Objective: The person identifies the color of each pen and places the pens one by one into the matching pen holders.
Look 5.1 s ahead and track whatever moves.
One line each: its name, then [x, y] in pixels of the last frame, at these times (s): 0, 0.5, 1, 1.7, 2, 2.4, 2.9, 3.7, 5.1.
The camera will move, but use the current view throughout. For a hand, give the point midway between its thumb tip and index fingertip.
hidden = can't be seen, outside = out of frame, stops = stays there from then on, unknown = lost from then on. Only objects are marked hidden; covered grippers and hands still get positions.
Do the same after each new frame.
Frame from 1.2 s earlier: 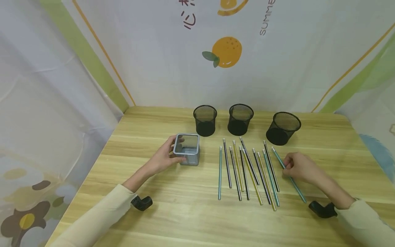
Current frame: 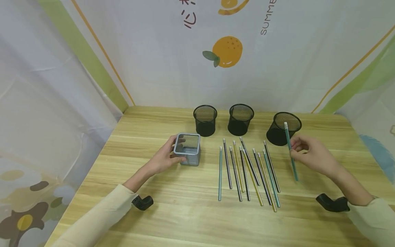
teal pencil: [291, 152] [296, 145] [302, 139] [313, 128] [318, 123] [323, 117] [329, 111] [335, 108] [302, 123]
right hand: [288, 150] [293, 146] [298, 142] [308, 131] [313, 126] [320, 120] [324, 115] [329, 110] [317, 115]

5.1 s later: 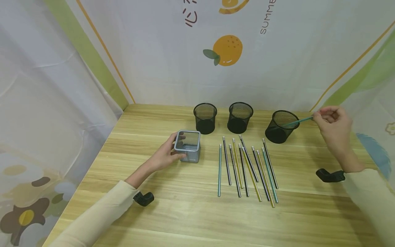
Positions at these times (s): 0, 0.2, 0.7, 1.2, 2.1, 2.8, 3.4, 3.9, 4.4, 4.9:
right hand: [315, 113] [321, 110] [327, 108] [327, 110] [312, 126] [299, 135] [292, 137] [284, 141] [277, 144] [273, 147]

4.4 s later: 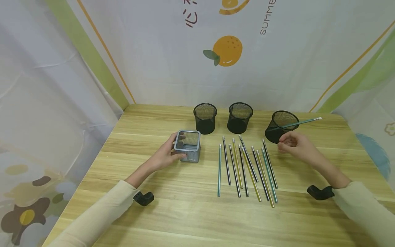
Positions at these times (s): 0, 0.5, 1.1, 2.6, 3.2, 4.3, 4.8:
black pencil: [270, 164] [270, 164] [270, 164] [278, 167] [281, 167] [281, 157] [277, 149]
right hand: [277, 144] [272, 147] [267, 153] [270, 156] [273, 157] [274, 147] [274, 142]

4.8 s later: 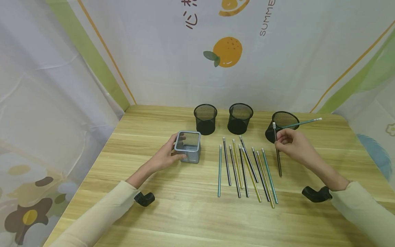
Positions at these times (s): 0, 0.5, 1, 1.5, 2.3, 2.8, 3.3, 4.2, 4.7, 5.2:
black pencil: [277, 150] [279, 139] [286, 119] [289, 113] [283, 105] [277, 102] [271, 99] [256, 110] [245, 118] [245, 118]
right hand: [274, 142] [277, 133] [287, 117] [291, 111] [283, 103] [277, 100] [271, 96] [259, 104] [262, 103] [269, 111]

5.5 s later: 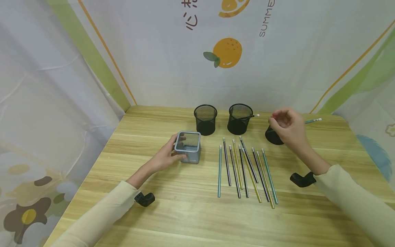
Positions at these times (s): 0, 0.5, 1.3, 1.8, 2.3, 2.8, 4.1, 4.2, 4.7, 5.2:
right hand: [270, 119] [268, 127] [267, 137] [265, 145] [264, 156] [263, 161] [263, 160] [262, 160] [260, 157] [257, 154]

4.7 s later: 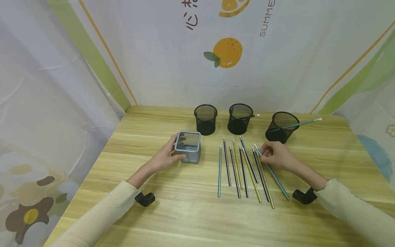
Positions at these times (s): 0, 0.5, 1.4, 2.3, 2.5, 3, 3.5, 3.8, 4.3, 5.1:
teal pencil: [272, 172] [267, 169] [264, 155] [285, 129] [295, 121] [318, 113] [319, 118] [312, 121] [295, 127] [295, 127]
right hand: [260, 157] [257, 154] [259, 141] [288, 119] [300, 113] [328, 107] [332, 112] [325, 115] [328, 112] [297, 129]

